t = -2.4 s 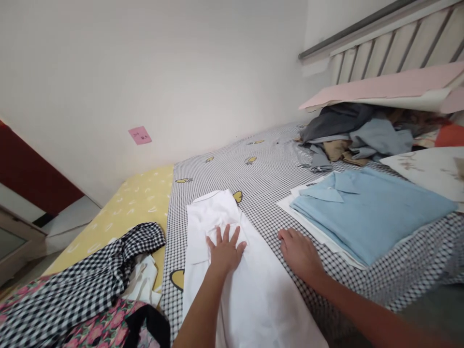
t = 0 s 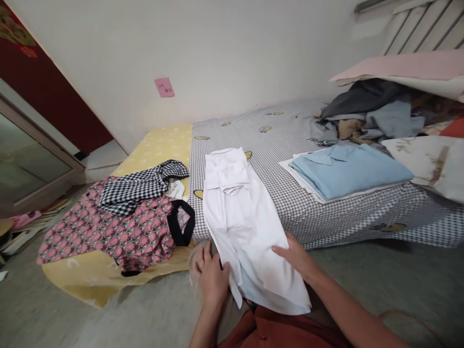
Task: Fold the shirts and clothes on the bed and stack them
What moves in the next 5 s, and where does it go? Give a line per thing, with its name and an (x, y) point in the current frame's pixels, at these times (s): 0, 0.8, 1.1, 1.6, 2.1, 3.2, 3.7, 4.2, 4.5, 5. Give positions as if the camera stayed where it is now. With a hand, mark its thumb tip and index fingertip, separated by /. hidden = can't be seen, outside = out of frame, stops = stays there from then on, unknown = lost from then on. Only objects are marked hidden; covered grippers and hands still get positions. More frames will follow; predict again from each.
white shirt: (245, 227) (243, 241) (244, 240) (245, 238) (242, 239) (236, 199) (233, 201) stops
left hand: (223, 265)/(224, 261) (219, 283)/(210, 279) (222, 314)/(218, 317) (196, 289)/(193, 269) (218, 291)/(231, 280) (211, 200)/(209, 202) (213, 203)/(210, 203) (211, 203)/(210, 203) (203, 200)/(198, 199) (202, 198)/(210, 188)
right hand: (274, 247)/(271, 235) (303, 284)/(295, 250) (317, 305)/(300, 277) (322, 266)/(312, 247) (293, 271)/(282, 277) (264, 191)/(265, 187) (248, 194)/(241, 185) (241, 189)/(238, 186) stops

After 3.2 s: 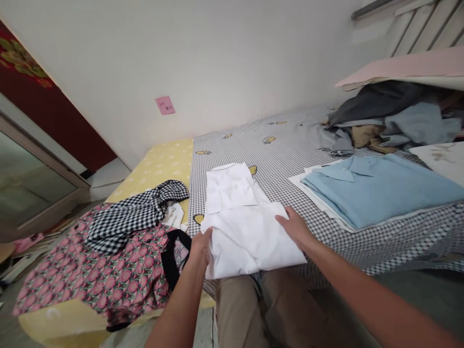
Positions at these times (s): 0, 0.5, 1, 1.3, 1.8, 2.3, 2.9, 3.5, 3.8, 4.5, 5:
left hand: (214, 226)/(212, 228) (216, 230)/(213, 230) (213, 231)/(212, 230) (205, 228)/(200, 225) (204, 226)/(212, 213) (214, 225)/(218, 221) (229, 239)/(233, 223) (241, 229)/(244, 218) stops
right hand: (276, 215)/(276, 209) (257, 221)/(247, 209) (248, 213)/(244, 209) (245, 213)/(244, 205) (245, 212)/(244, 204) (246, 211)/(245, 203) (247, 211)/(245, 203) (247, 211)/(245, 203) (247, 211)/(245, 203) (249, 211)/(246, 203) (252, 211)/(245, 201)

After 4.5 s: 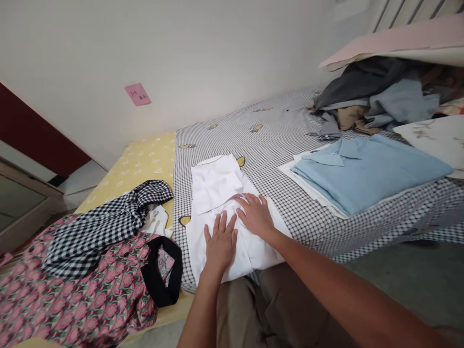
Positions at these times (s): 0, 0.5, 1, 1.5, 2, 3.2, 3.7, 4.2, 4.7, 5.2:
white shirt: (229, 220) (229, 220) (230, 219) (229, 220) (232, 219) (229, 217) (246, 265) (251, 284) (244, 263) (232, 244)
left hand: (233, 230)/(235, 215) (233, 229)/(234, 215) (233, 231)/(235, 216) (234, 227)/(228, 210) (172, 287)/(187, 264) (190, 256)/(201, 244) unknown
right hand: (239, 207)/(236, 199) (242, 207)/(235, 197) (243, 207)/(234, 195) (242, 213)/(228, 203) (310, 234)/(289, 226) (272, 232)/(263, 227) (308, 289)/(297, 296) (349, 266)/(330, 251) (239, 215)/(231, 210) unknown

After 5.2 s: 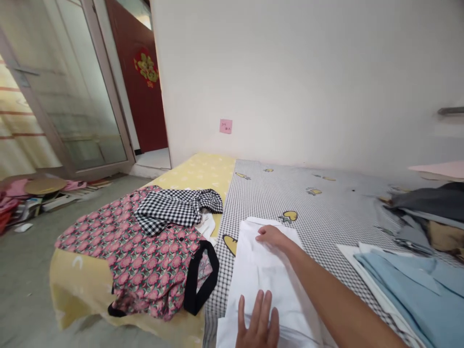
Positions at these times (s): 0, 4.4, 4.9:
white shirt: (270, 290) (280, 322) (278, 309)
left hand: (268, 320)/(275, 311) (275, 340)/(282, 311) (277, 337)/(282, 311)

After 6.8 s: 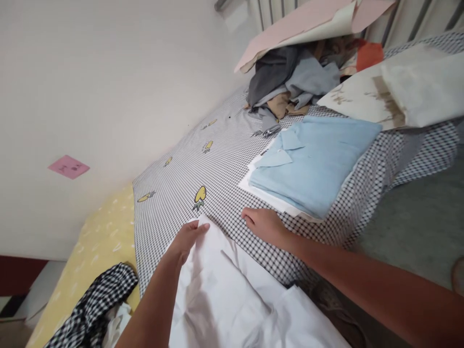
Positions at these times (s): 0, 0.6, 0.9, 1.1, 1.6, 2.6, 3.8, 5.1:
white shirt: (228, 300) (231, 305) (231, 302) (233, 299) (231, 313) (257, 332) outside (204, 261)
left hand: (213, 225)/(209, 229) (201, 221)/(204, 207) (234, 252)/(228, 233) (242, 246)/(232, 230) (242, 247)/(231, 227) unknown
right hand: (247, 217)/(243, 219) (248, 217)/(244, 218) (249, 217)/(244, 219) (250, 218)/(246, 220) (222, 241)/(215, 234) (220, 239)/(217, 229) (318, 337)/outside (217, 223)/(215, 218)

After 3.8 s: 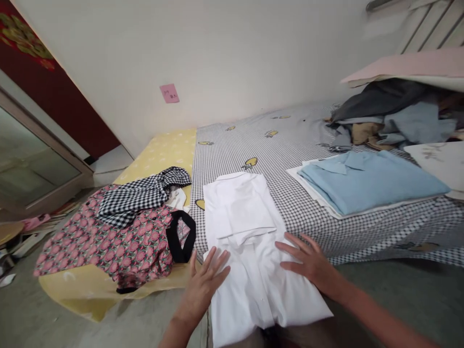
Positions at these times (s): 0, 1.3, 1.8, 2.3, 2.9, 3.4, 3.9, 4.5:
white shirt: (254, 253) (236, 194) (239, 194) (235, 195) (235, 194) (234, 195) (234, 193) (235, 191)
left hand: (219, 275)/(230, 269) (210, 190)/(209, 188) (198, 198)/(207, 198) (215, 211)/(197, 203) (208, 204)/(204, 189) (230, 203)/(229, 195) (227, 202)/(224, 193) (227, 200)/(223, 193)
right hand: (291, 262)/(282, 266) (258, 178)/(256, 176) (274, 178)/(273, 175) (238, 196)/(232, 187) (237, 204)/(231, 196) (237, 202)/(231, 196) (277, 186)/(272, 182) (269, 189)/(265, 187)

